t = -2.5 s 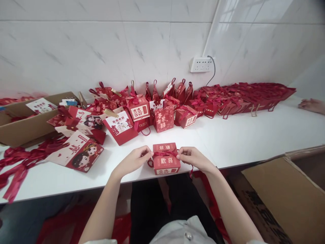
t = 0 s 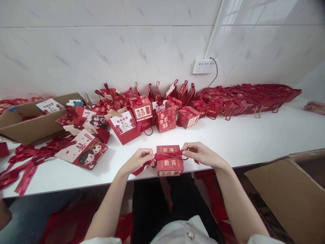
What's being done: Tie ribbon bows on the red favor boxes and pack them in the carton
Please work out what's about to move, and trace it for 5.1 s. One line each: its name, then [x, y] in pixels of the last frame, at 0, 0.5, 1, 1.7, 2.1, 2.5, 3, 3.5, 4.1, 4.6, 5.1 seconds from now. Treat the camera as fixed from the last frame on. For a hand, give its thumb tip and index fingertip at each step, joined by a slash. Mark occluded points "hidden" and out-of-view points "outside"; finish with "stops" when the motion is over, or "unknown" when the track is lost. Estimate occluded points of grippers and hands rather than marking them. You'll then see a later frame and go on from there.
red satin ribbon: [168, 156] [166, 153] [167, 151] [165, 152] [166, 151] [164, 151] [163, 151] [165, 152] [163, 150] [164, 151] [166, 150]
left hand: [155, 156]/[150, 162] [159, 155]/[161, 154] [163, 149]/[163, 150] [164, 146]/[163, 151] [164, 146]/[163, 151] [164, 146]/[162, 151] [152, 159]/[158, 157] [166, 154]/[165, 154] [163, 143]/[163, 144] [163, 149]/[166, 147] [166, 151]/[165, 151]
right hand: [180, 152]/[182, 157] [170, 151]/[163, 150] [170, 150]/[162, 150] [169, 152]/[168, 154] [171, 149]/[169, 155] [168, 150]/[165, 150] [168, 150]/[166, 152] [169, 150]/[166, 152] [168, 151]/[164, 153] [169, 150]/[166, 152] [170, 149]/[167, 151]

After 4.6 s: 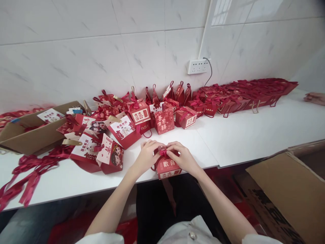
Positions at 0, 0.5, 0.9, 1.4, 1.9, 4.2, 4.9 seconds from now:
left hand: [162, 150]/[165, 148] [165, 152]/[164, 152] [166, 153]/[165, 153] [165, 151]/[163, 152] [161, 154]/[162, 155] [153, 148]/[154, 146] [153, 155]/[149, 166]

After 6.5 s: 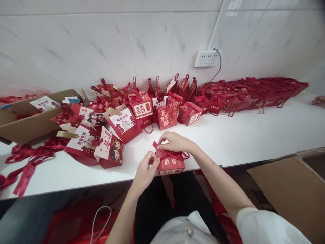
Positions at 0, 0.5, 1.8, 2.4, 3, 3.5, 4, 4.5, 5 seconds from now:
left hand: [159, 156]/[156, 163] [159, 159]/[155, 165] [162, 161]/[175, 152] [160, 158]/[170, 149] [160, 157]/[155, 165] [159, 158]/[156, 165] [158, 157]/[155, 165] [152, 146]/[145, 141] [162, 158]/[158, 146]
right hand: [159, 146]/[159, 145] [170, 133]/[169, 137] [173, 139]/[171, 141] [176, 155]/[177, 158] [177, 152]/[177, 150] [181, 150]/[185, 149] [183, 149]/[187, 150] [187, 147]/[183, 156] [184, 151]/[178, 148]

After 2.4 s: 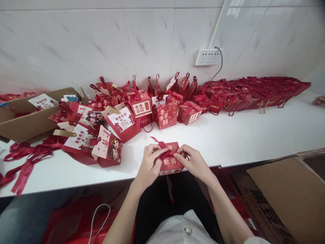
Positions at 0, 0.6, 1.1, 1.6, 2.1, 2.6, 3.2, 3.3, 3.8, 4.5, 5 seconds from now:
left hand: [158, 158]/[169, 150] [158, 157]/[153, 166] [158, 158]/[154, 166] [157, 158]/[153, 166] [150, 147]/[144, 141] [160, 158]/[156, 146] [155, 148]/[153, 148] [155, 149]/[155, 151] [156, 149]/[154, 149] [158, 148]/[156, 151] [158, 146]/[155, 144]
right hand: [175, 155]/[176, 158] [175, 153]/[175, 151] [180, 150]/[184, 150] [181, 150]/[186, 151] [185, 148]/[181, 157] [182, 151]/[177, 149] [174, 144]/[182, 156] [173, 145]/[180, 156] [176, 150]/[178, 156] [177, 150]/[178, 155] [178, 150]/[177, 148]

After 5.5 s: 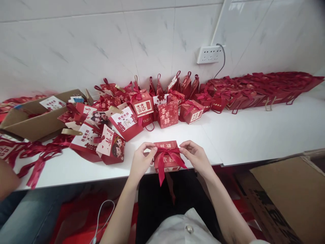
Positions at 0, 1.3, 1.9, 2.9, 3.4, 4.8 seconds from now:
red favor box with gold characters: [167, 157] [167, 157] [167, 154] [166, 155] [169, 156] [179, 159]
red satin ribbon: [166, 152] [166, 152] [165, 150] [165, 152] [167, 152] [179, 151]
left hand: [158, 148]/[155, 149] [157, 150]/[157, 150] [154, 146]/[154, 146] [152, 152]/[153, 157] [152, 153]/[155, 148] [131, 138]/[127, 151]
right hand: [179, 148]/[180, 148] [179, 145]/[179, 147] [178, 149]/[176, 148] [177, 143]/[178, 143] [190, 140]/[187, 142] [231, 124]/[233, 132]

